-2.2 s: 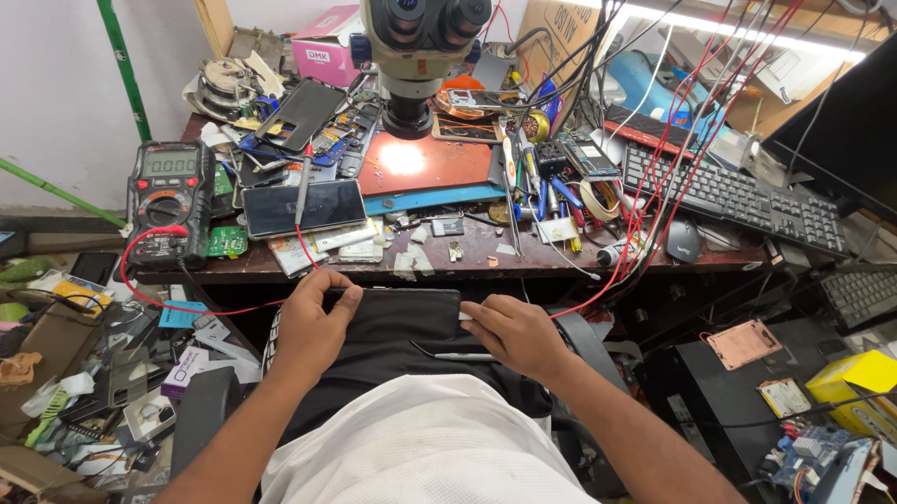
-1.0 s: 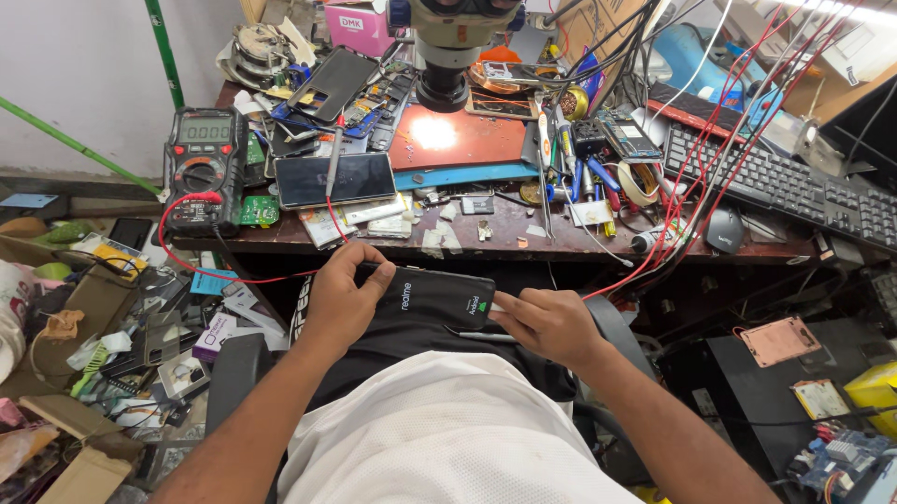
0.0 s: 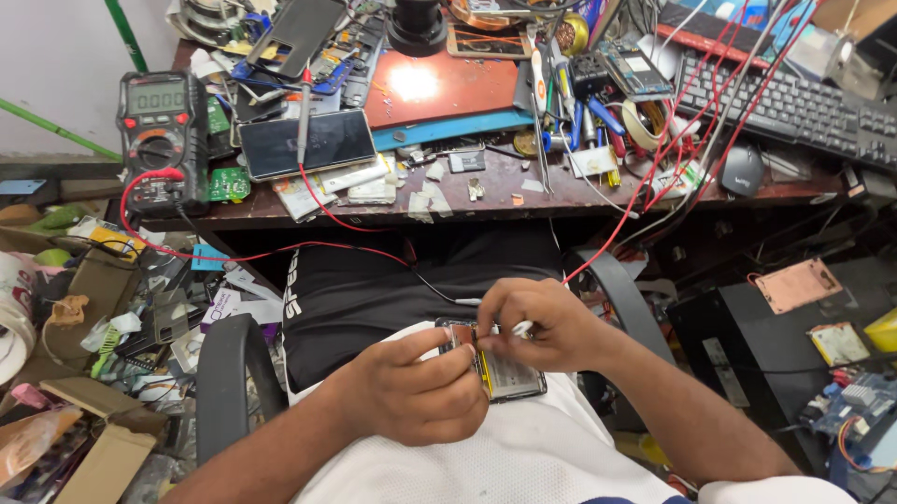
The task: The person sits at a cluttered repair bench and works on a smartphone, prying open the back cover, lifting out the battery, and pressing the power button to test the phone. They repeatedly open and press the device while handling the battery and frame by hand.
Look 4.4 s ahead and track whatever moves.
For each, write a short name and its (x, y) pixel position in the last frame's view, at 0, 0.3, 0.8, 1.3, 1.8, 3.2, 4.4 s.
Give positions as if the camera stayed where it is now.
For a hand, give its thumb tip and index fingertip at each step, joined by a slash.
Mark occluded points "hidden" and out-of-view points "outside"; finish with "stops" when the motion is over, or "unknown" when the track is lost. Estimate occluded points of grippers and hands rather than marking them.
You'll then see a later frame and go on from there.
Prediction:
black smartphone with exposed battery: (493, 364) (478, 373) (477, 381) (480, 382) (486, 389) (428, 304) (481, 372)
red charging cable with white plug: (617, 232) (606, 240) (604, 241) (603, 239) (613, 245) (671, 230) (653, 230)
left hand: (489, 394)/(489, 405) (463, 405)/(458, 415) (460, 406)/(458, 422) (466, 410)/(461, 426) (468, 417)/(464, 434) (387, 348)/(352, 325) (456, 412)/(459, 430)
right hand: (492, 348)/(524, 336) (487, 360)/(488, 351) (486, 366)/(477, 359) (491, 370)/(478, 361) (488, 346)/(505, 331) (520, 298)/(527, 286) (541, 328)/(503, 295)

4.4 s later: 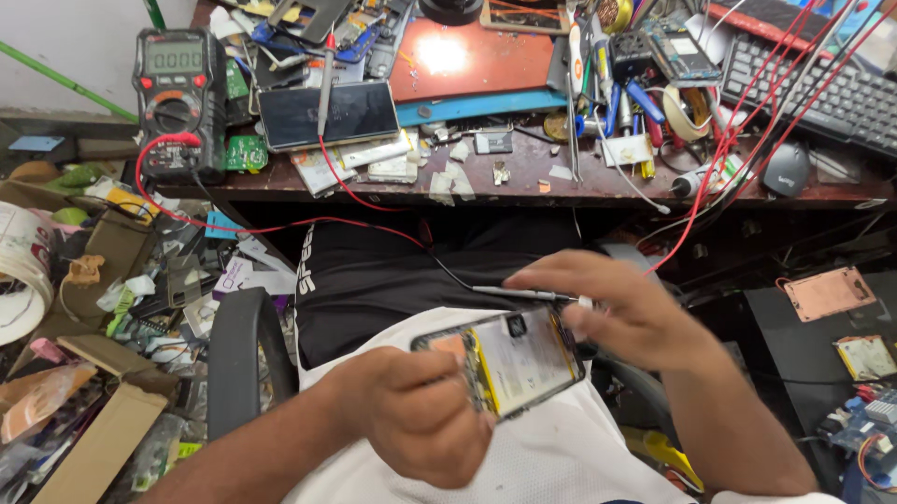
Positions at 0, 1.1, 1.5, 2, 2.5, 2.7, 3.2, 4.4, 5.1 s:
black smartphone with exposed battery: (502, 364) (501, 397) (490, 387) (494, 381) (493, 383) (493, 384) (496, 381) (495, 253) (487, 262)
red charging cable with white plug: (690, 224) (676, 243) (676, 243) (676, 243) (676, 243) (676, 243) (676, 243) (690, 245) (677, 234)
left hand: (474, 403)/(477, 422) (461, 414)/(472, 431) (442, 369)/(452, 372) (447, 367)/(453, 367) (443, 374)/(455, 370) (446, 377)/(456, 369) (450, 373)/(462, 367) (467, 280)/(437, 211) (470, 284)/(475, 264)
right hand: (567, 322)/(527, 285) (491, 379)/(471, 364) (485, 371)/(460, 358) (488, 366)/(463, 354) (490, 366)/(465, 354) (489, 366)/(466, 354) (491, 364)/(468, 350) (516, 234)/(500, 212) (508, 263)/(494, 223)

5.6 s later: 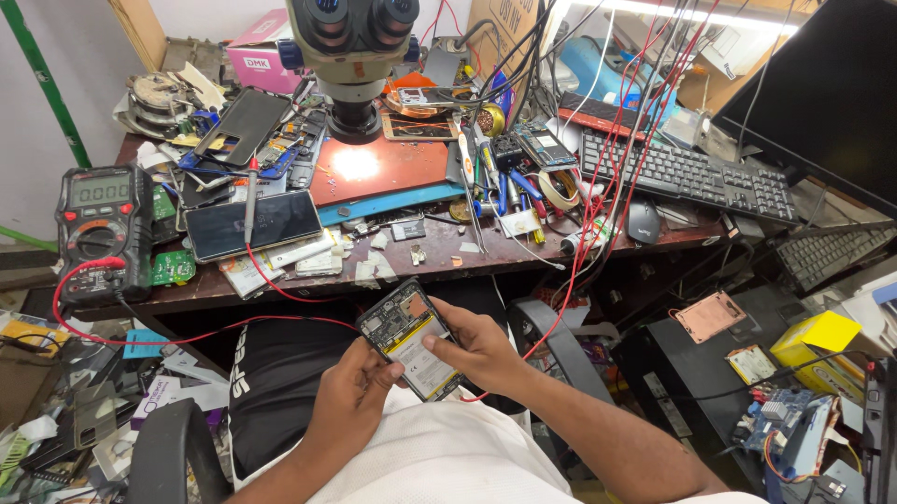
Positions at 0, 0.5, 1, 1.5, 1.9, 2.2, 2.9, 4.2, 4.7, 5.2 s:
black smartphone with exposed battery: (416, 339) (415, 341) (416, 342) (434, 352) (436, 353) (439, 355) (410, 337) (405, 366) (426, 381) (424, 380)
red charging cable with white plug: (570, 290) (571, 289) (567, 295) (560, 301) (560, 298) (558, 297) (564, 293) (584, 286) (594, 286) (587, 290)
left hand: (401, 365)/(403, 346) (401, 367)/(403, 350) (405, 365)/(405, 348) (413, 382)/(410, 364) (418, 385)/(413, 368) (425, 395)/(419, 373) (403, 365)/(391, 326) (385, 357)/(376, 349) (402, 374)/(392, 367) (399, 361)/(390, 359)
right hand: (428, 343)/(414, 303) (429, 345)/(415, 302) (432, 343)/(419, 303) (460, 339)/(443, 336) (461, 338)/(447, 338) (466, 340)/(449, 336) (443, 345)/(440, 288) (443, 368)/(414, 355) (424, 346)/(403, 378) (423, 347)/(403, 373)

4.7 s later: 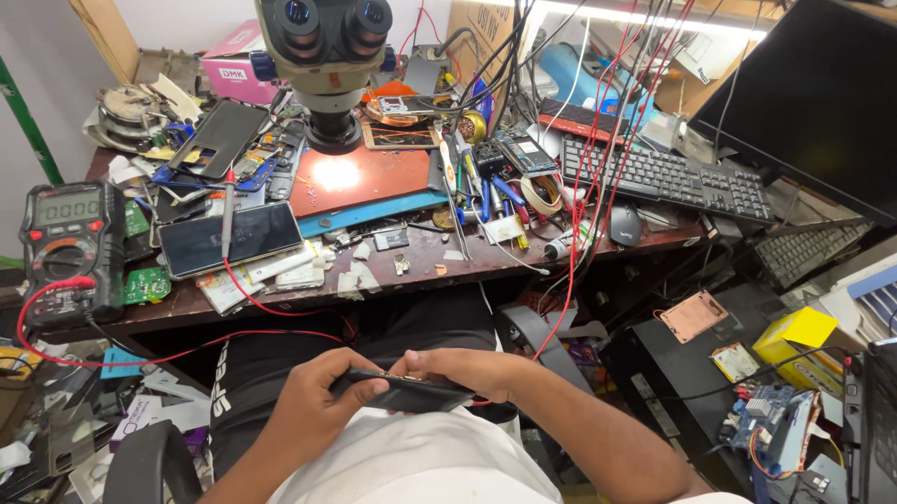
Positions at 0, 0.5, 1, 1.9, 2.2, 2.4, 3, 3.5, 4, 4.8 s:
black smartphone with exposed battery: (409, 391) (407, 390) (410, 392) (405, 391) (391, 372) (379, 364) stops
left hand: (384, 385)/(375, 378) (381, 372)/(372, 370) (384, 373)/(377, 373) (382, 371)/(372, 372) (360, 353)/(349, 354) (346, 344)/(337, 346) stops
right hand: (407, 355)/(387, 388) (406, 356)/(387, 383) (410, 360)/(391, 381) (404, 362)/(384, 388) (415, 333)/(389, 359) (415, 332)/(392, 353) (414, 336)/(393, 356) (411, 344)/(393, 352) stops

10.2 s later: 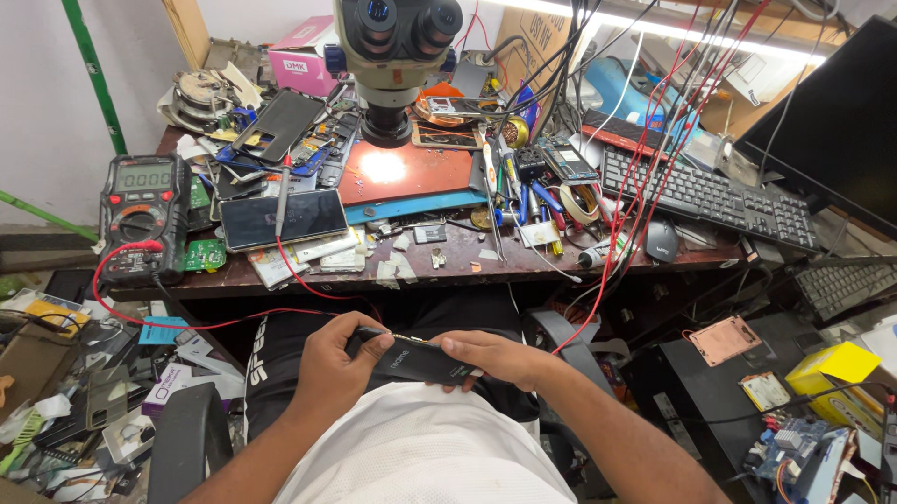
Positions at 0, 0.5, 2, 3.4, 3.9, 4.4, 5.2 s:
black smartphone with exposed battery: (416, 358) (416, 359) (408, 344) (410, 354) (409, 353) (410, 344) (390, 324)
left hand: (393, 336)/(381, 336) (393, 336)/(383, 336) (394, 336)/(384, 336) (393, 337)/(384, 337) (393, 338)/(383, 336) (393, 338)/(384, 336) (348, 304)/(345, 308)
right hand: (443, 340)/(423, 354) (444, 339)/(422, 354) (432, 366)/(420, 323) (432, 363)/(420, 310) (432, 363)/(420, 311) (433, 364)/(421, 311) (442, 353)/(441, 292)

